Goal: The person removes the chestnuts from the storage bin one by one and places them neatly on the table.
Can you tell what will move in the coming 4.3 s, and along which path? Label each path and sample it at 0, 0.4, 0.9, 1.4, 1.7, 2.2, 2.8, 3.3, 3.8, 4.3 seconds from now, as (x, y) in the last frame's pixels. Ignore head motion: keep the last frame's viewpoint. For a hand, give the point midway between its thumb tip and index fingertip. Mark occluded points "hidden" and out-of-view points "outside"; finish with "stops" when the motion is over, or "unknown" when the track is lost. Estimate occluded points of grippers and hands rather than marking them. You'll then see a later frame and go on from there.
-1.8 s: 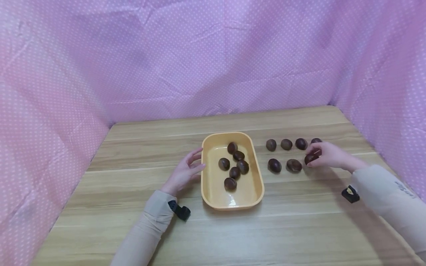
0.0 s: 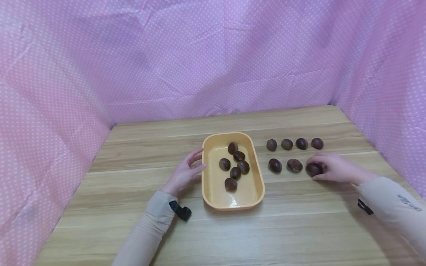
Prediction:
right hand: (311, 174) (309, 169) (311, 160) (294, 155) (281, 152) (246, 144) (214, 147) (214, 158) (218, 167) (221, 172)

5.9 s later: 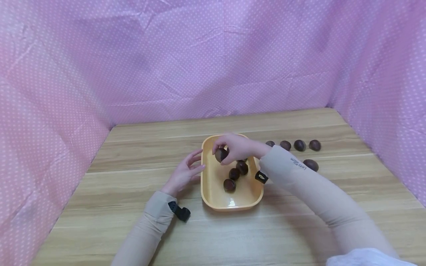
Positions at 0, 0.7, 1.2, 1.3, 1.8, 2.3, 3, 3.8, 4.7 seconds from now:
brown chestnut: (222, 155) (259, 153) (296, 157) (303, 157) (329, 159) (327, 164) stops
right hand: (217, 160) (254, 158) (292, 161) (298, 161) (326, 163) (324, 170) (325, 165) (297, 160) (239, 177)

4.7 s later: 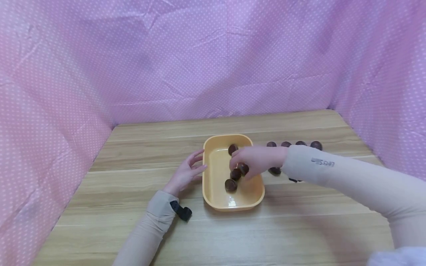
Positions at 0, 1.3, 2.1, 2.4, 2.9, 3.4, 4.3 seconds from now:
brown chestnut: (230, 185) (230, 185) (229, 176) (229, 167) (253, 164) (280, 175) (281, 191)
right hand: (240, 177) (230, 190) (229, 182) (228, 174) (250, 169) (276, 182) (277, 198)

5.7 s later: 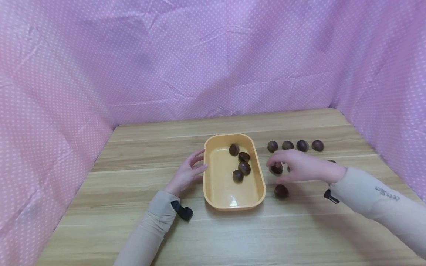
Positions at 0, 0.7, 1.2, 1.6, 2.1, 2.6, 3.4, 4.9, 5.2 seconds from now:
brown chestnut: (238, 176) (238, 176) (238, 176) (238, 176) (237, 176) (236, 176) (238, 160) (299, 171) (302, 179)
right hand: (271, 175) (247, 165) (240, 173) (237, 176) (236, 179) (239, 178) (235, 167) (295, 175) (300, 184)

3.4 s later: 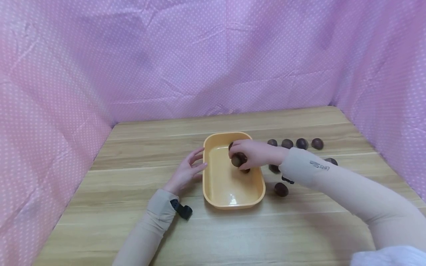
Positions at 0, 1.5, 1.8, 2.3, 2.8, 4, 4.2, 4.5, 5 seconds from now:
brown chestnut: (238, 160) (299, 170) (302, 178) (301, 186) stops
right hand: (235, 166) (295, 175) (299, 183) (299, 190) (298, 190) (281, 165) (269, 164) (256, 165) (248, 166)

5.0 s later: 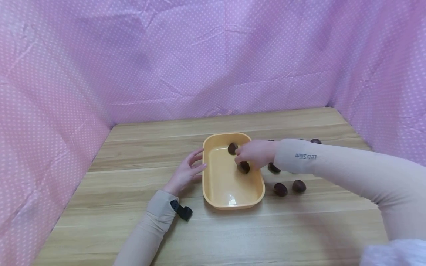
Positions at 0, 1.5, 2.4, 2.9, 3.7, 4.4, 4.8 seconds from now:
brown chestnut: (244, 167) (242, 167) (252, 149) (281, 157) (320, 171) (318, 181) (317, 182)
right hand: (248, 166) (244, 170) (249, 152) (279, 160) (318, 175) (317, 186) (316, 186)

